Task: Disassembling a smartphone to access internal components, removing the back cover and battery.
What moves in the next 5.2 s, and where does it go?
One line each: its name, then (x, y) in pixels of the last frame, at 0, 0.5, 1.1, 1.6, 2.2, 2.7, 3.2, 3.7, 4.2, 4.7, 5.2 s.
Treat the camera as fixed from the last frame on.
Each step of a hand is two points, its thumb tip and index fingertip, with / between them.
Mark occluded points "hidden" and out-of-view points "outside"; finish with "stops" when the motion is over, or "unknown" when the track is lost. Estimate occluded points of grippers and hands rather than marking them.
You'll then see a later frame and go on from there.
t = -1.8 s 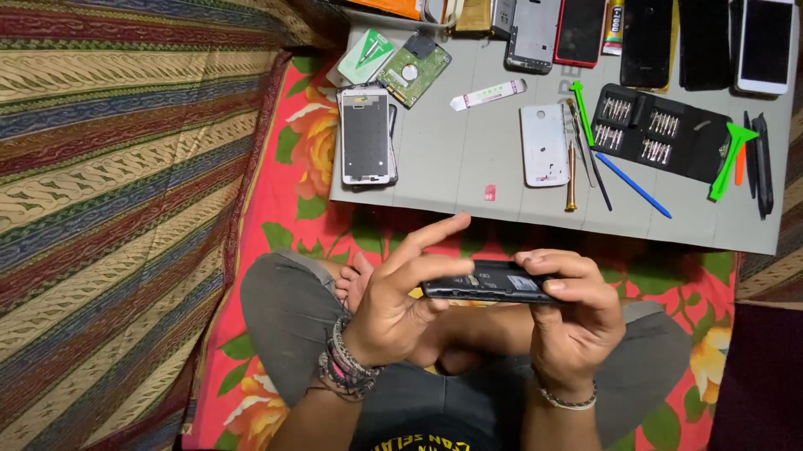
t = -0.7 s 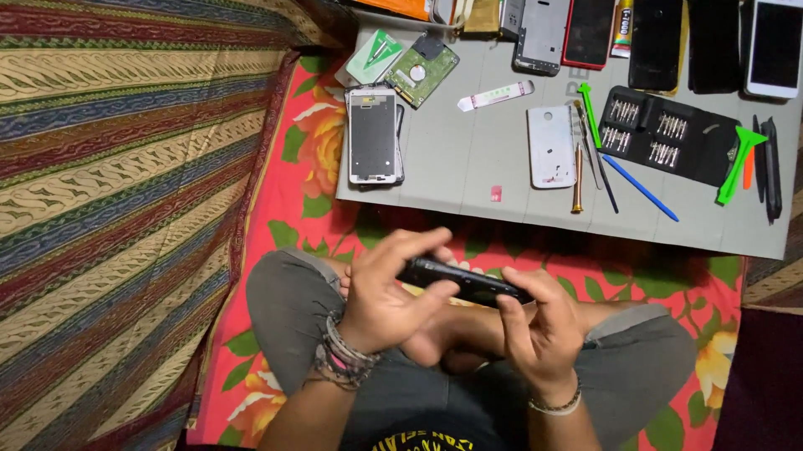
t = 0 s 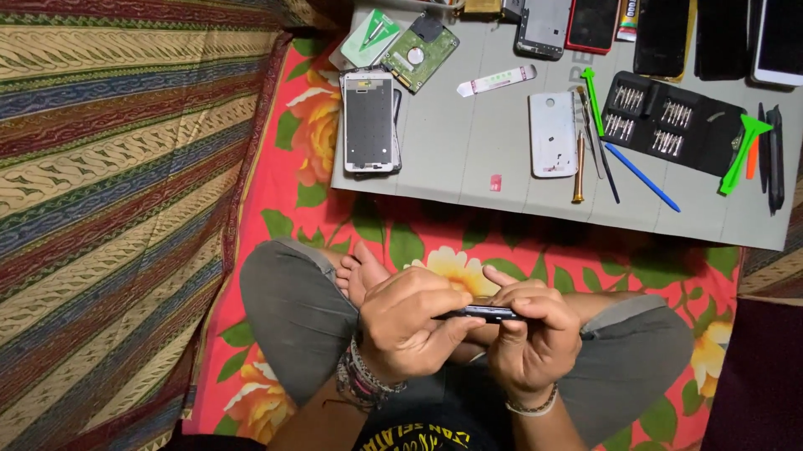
black smartphone without back cover: (483, 313) (484, 321) (488, 325) (489, 306) (483, 310) (484, 308) (474, 310) (482, 295) (503, 296) (517, 311) (524, 302)
left hand: (478, 315)/(469, 300) (477, 321)/(472, 302) (490, 323)/(484, 312) (455, 313)/(462, 287) (480, 320)/(471, 305) (463, 320)/(476, 283) (463, 314)/(472, 298) (422, 281)/(441, 266) (496, 297)/(506, 280) (517, 315)/(522, 297) (505, 333)/(510, 294)
right hand: (506, 320)/(523, 305) (503, 321)/(515, 310) (493, 320)/(499, 316) (528, 324)/(536, 313) (482, 319)/(490, 302) (495, 315)/(506, 302) (476, 321)/(479, 304) (502, 316)/(509, 294) (540, 313)/(529, 293) (546, 326)/(539, 309) (569, 289)/(548, 278)

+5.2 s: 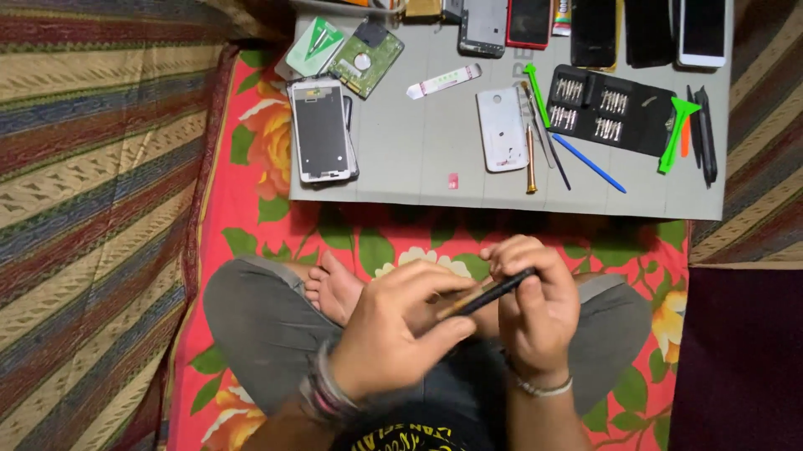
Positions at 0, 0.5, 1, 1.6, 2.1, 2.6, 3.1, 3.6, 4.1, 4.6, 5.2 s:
black smartphone without back cover: (483, 296) (457, 288) (438, 274) (448, 295) (452, 306) (451, 302) (451, 308) (434, 299) (448, 297) (460, 277) (455, 273)
left hand: (467, 328)/(469, 289) (450, 304)/(454, 234) (417, 283)/(374, 214) (441, 305)/(437, 281) (452, 317)/(440, 304) (436, 311)/(431, 292) (448, 317)/(437, 303) (426, 318)/(415, 301) (429, 321)/(417, 317) (442, 308)/(414, 264) (439, 290)/(428, 275)
right hand: (524, 277)/(505, 268) (474, 249)/(462, 217) (466, 287)/(456, 261) (458, 306)/(465, 282) (456, 318)/(462, 304) (464, 322)/(461, 289) (450, 314)/(456, 299) (458, 321)/(450, 290) (462, 327)/(457, 250) (465, 311)/(491, 275) (455, 299)/(473, 276)

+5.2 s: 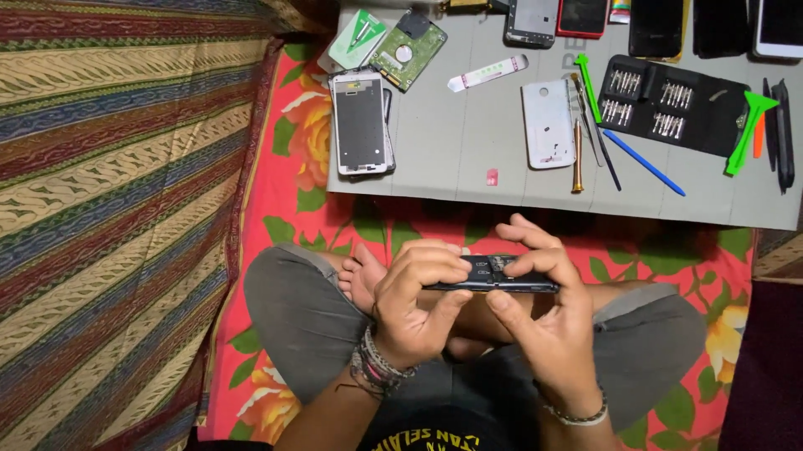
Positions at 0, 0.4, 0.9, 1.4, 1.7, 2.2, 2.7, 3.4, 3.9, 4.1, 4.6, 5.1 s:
black smartphone without back cover: (489, 273) (483, 278) (487, 285) (481, 299) (481, 305) (471, 272) (490, 266) (474, 291) (474, 286) (476, 290) (486, 287) (479, 286)
left hand: (473, 290)/(462, 274) (483, 302)/(471, 288) (488, 306)/(474, 287) (469, 315)/(464, 296) (481, 322)/(471, 303) (470, 312)/(457, 303) (484, 362)/(471, 258) (459, 262)/(465, 287) (458, 266)/(480, 254) (460, 270)/(473, 273) (471, 270)/(489, 266) (464, 266)/(483, 265)
right hand: (488, 301)/(508, 278) (481, 299)/(487, 287) (485, 299)/(495, 290) (484, 314)/(494, 295) (477, 315)/(482, 303) (524, 298)/(566, 247) (542, 250)/(533, 202) (494, 262)/(484, 296) (497, 261)/(495, 299) (487, 274)/(494, 309) (494, 286)/(492, 282) (491, 283)/(484, 276)

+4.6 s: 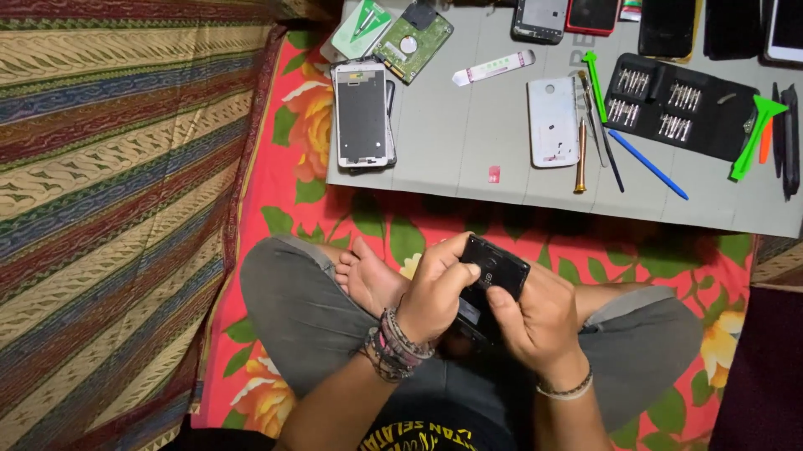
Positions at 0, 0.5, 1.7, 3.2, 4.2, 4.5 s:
black smartphone without back cover: (486, 289) (479, 288) (470, 284) (478, 285) (452, 245) (472, 199)
left hand: (471, 271)/(489, 269) (464, 267)/(483, 266) (457, 260)/(469, 274) (465, 257)/(488, 218) (431, 199)/(431, 240) (455, 203)/(425, 168)
right hand: (494, 288)/(491, 284) (490, 285)/(484, 278) (486, 269)/(485, 295) (497, 257)/(489, 281) (469, 226)/(455, 245) (490, 205)/(475, 212)

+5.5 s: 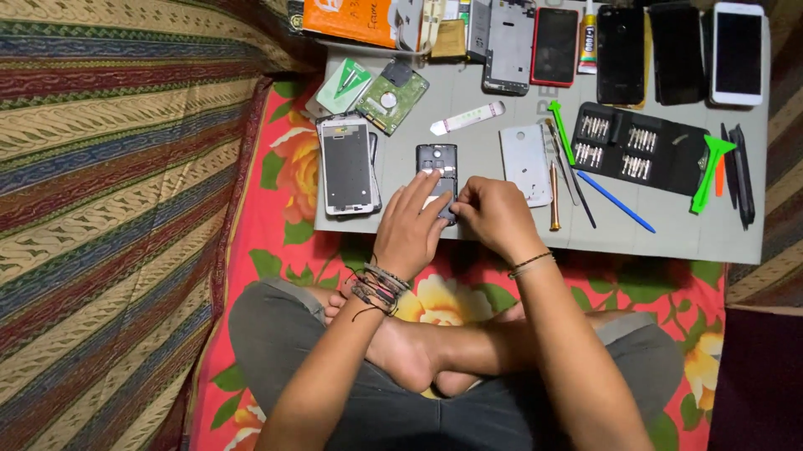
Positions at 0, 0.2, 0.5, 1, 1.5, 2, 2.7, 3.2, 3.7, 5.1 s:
small red SIM card: hidden hidden hidden (476, 229) (452, 207) (428, 185) (429, 186) (428, 180) (428, 178) hidden
left hand: (448, 217)/(450, 190) (446, 219)/(448, 193) (449, 220)/(451, 192) (449, 231)/(454, 195) (440, 241)/(443, 214) (440, 243)/(446, 212) (440, 257)/(434, 198) (443, 245)/(430, 186) (447, 247)/(433, 188) (455, 244)/(433, 197)
right hand: (458, 210)/(465, 208) (458, 211)/(467, 210) (475, 212)/(474, 194) (480, 234)/(481, 218) (449, 178)/(444, 175) (440, 190)/(434, 179) (437, 195)/(431, 178) (439, 189)/(432, 175) (439, 189)/(435, 178) (438, 187)/(452, 145)

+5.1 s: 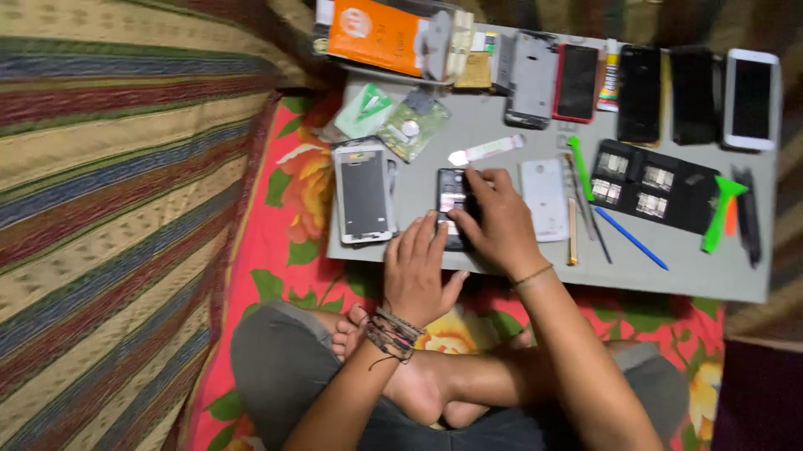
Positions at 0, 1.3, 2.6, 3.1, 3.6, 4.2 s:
left hand: (466, 271)/(447, 223) (469, 272)/(447, 220) (469, 270)/(448, 219) (451, 248)/(446, 215) stops
right hand: (452, 213)/(467, 171) (450, 209)/(456, 173) (454, 200)/(451, 186) stops

